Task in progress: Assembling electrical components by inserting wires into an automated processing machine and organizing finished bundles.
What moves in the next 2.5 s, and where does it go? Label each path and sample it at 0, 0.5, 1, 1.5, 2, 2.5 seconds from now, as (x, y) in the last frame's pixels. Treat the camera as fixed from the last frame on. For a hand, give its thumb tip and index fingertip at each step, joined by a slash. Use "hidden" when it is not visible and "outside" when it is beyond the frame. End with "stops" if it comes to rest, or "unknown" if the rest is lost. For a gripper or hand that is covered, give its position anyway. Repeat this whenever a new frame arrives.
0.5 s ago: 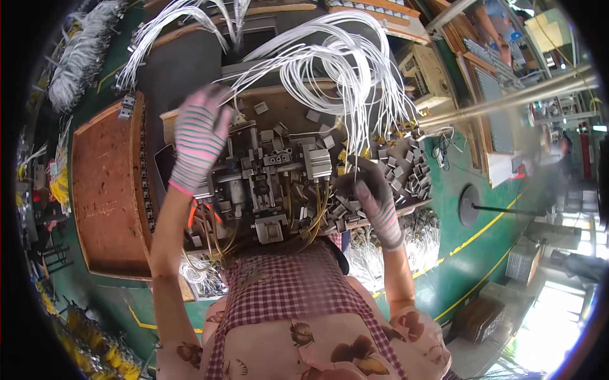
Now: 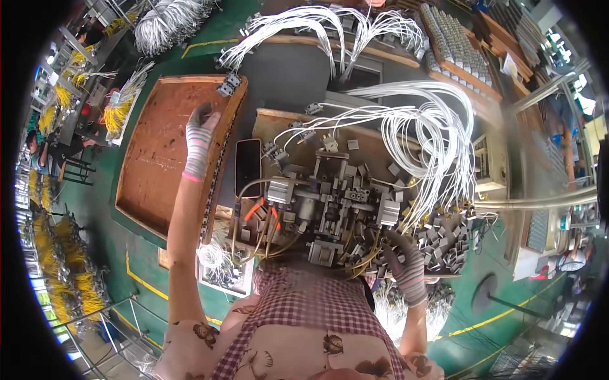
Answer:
small grey metal connector block: (205, 116) (222, 92) (212, 96) stops
left hand: (218, 112)/(212, 104) (231, 90)/(222, 88) (221, 90)/(211, 89) (224, 92)/(214, 88) stops

